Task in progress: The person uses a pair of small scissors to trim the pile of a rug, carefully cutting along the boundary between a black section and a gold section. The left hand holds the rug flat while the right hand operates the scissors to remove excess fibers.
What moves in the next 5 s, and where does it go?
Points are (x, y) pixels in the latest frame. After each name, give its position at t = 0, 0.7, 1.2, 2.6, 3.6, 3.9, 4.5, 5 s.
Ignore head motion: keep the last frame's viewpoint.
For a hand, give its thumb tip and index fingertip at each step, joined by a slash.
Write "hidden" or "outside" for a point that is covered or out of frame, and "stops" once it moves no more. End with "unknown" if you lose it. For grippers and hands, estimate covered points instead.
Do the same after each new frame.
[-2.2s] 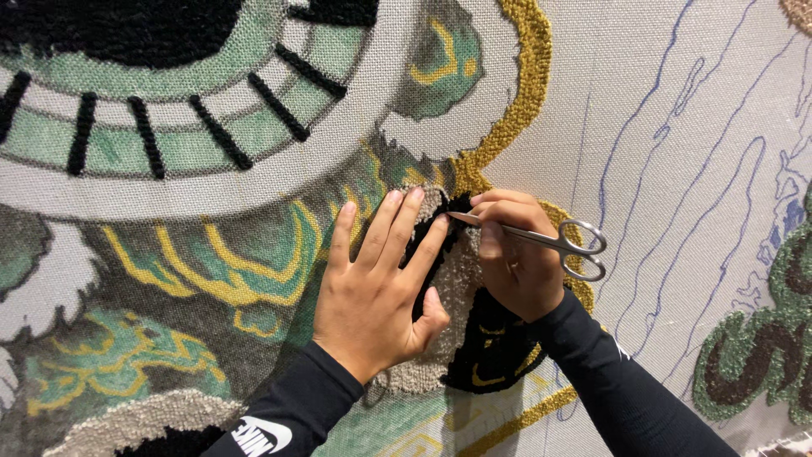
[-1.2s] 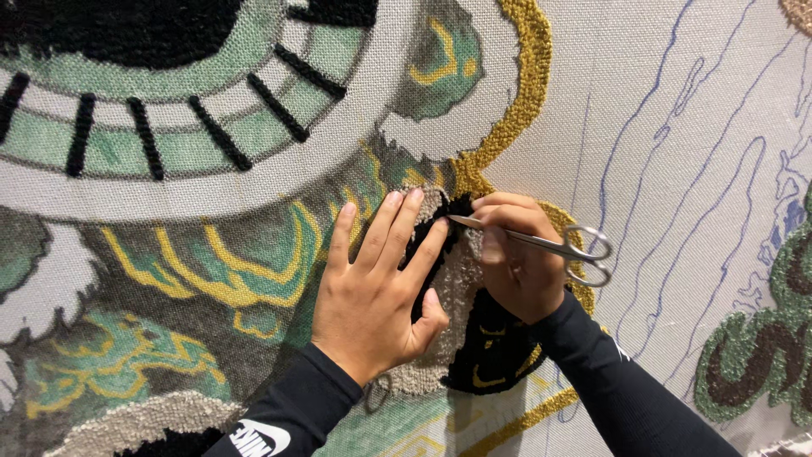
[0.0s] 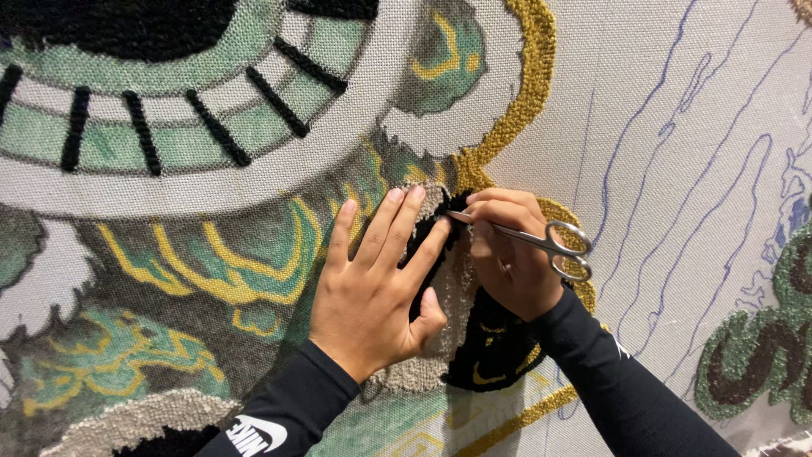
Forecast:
left hand: (430, 290)/(440, 218) (430, 291)/(438, 216) (428, 289)/(438, 215) (425, 287)/(423, 203) (424, 288)/(422, 201) (423, 289)/(421, 203) (424, 291)/(425, 207) (424, 293)/(431, 215)

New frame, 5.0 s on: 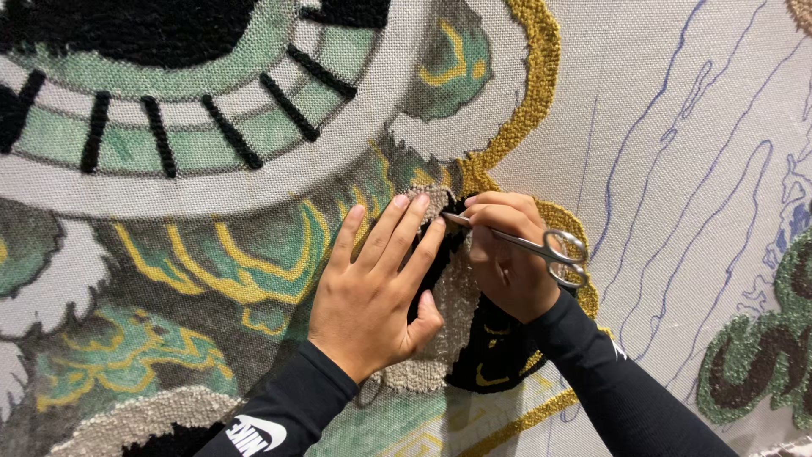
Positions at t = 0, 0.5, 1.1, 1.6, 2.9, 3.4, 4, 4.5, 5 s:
left hand: (427, 294)/(435, 217) (429, 291)/(437, 216) (427, 290)/(435, 213) (428, 289)/(434, 210) (428, 283)/(434, 206) (429, 283)/(435, 208) (425, 281)/(435, 200) stops

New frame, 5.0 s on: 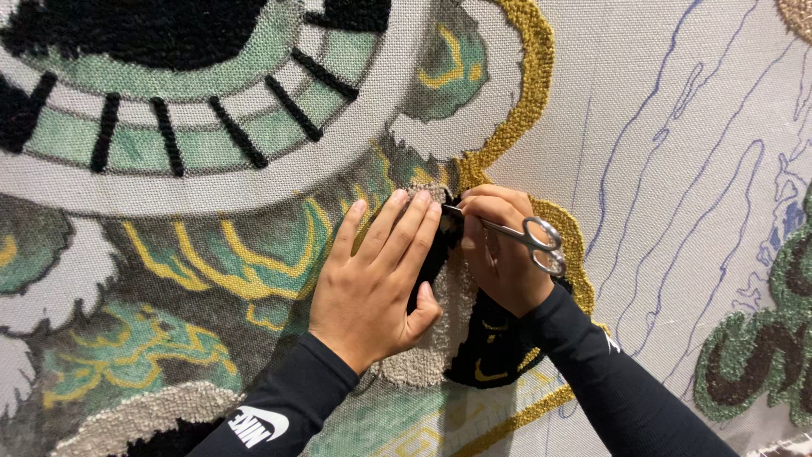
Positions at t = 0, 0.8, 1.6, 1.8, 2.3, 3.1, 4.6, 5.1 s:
small silver scissors: (511, 231) (592, 218) (601, 210) (592, 214) (606, 234) (579, 258) (573, 248) (581, 239)
left hand: (426, 284)/(431, 202) (428, 280)/(444, 205) (427, 285)/(428, 206) (436, 285)/(437, 205) (456, 309)/(482, 241) (468, 290)/(479, 216) (473, 292)/(486, 224) (472, 288)/(483, 224)
right hand: (470, 221)/(469, 210) (554, 206)/(546, 203) (559, 207)/(563, 196) (550, 214)/(550, 202) (567, 230)/(567, 220) (536, 250)/(542, 236) (530, 238)/(536, 223) (537, 233)/(546, 219)

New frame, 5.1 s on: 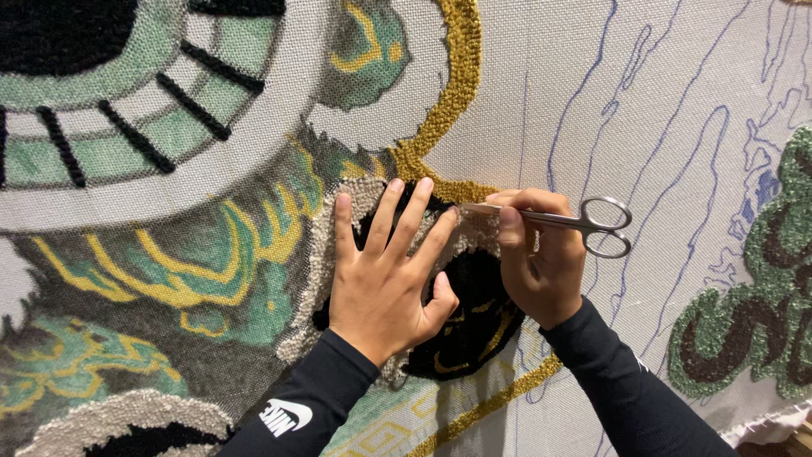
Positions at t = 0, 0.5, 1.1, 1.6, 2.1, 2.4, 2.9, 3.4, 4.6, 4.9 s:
small silver scissors: (549, 218) (523, 220) (536, 220) (524, 218) (523, 218) (544, 218) (546, 220) (545, 221) (541, 223) (538, 227)
right hand: (505, 215)/(512, 200) (481, 215)/(488, 206) (489, 213)/(497, 199) (481, 212)/(486, 202) (480, 212)/(487, 202) (500, 214)/(507, 200) (503, 214)/(510, 201) (503, 216)/(508, 204) stops

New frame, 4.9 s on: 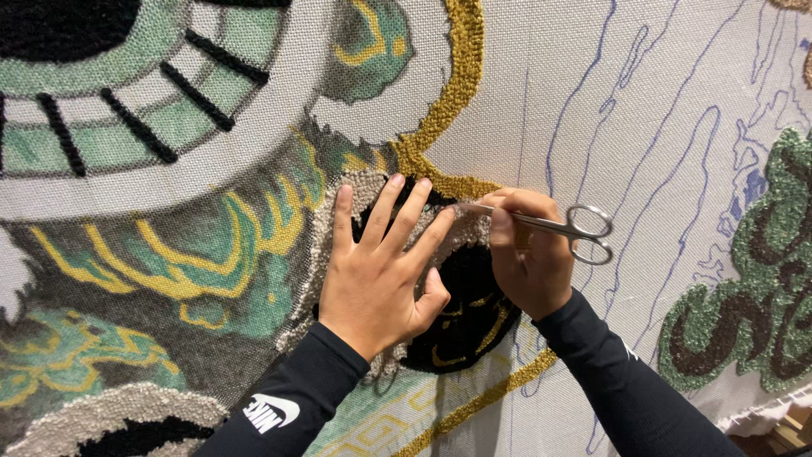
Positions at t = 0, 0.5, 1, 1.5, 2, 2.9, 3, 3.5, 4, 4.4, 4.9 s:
left hand: (434, 274)/(446, 207) (436, 273)/(449, 207) (435, 272)/(447, 203) (433, 271)/(443, 203) (432, 272)/(444, 205) (419, 274)/(444, 212) stops
right hand: (497, 211)/(504, 198) (497, 210)/(502, 197) (487, 211)/(492, 204) (494, 212)/(499, 206) (495, 215)/(499, 207) (492, 221)/(499, 211) (488, 220)/(493, 211) (497, 220)/(507, 208) (491, 219)/(495, 211) (495, 218)/(497, 209) (500, 216)/(505, 204)

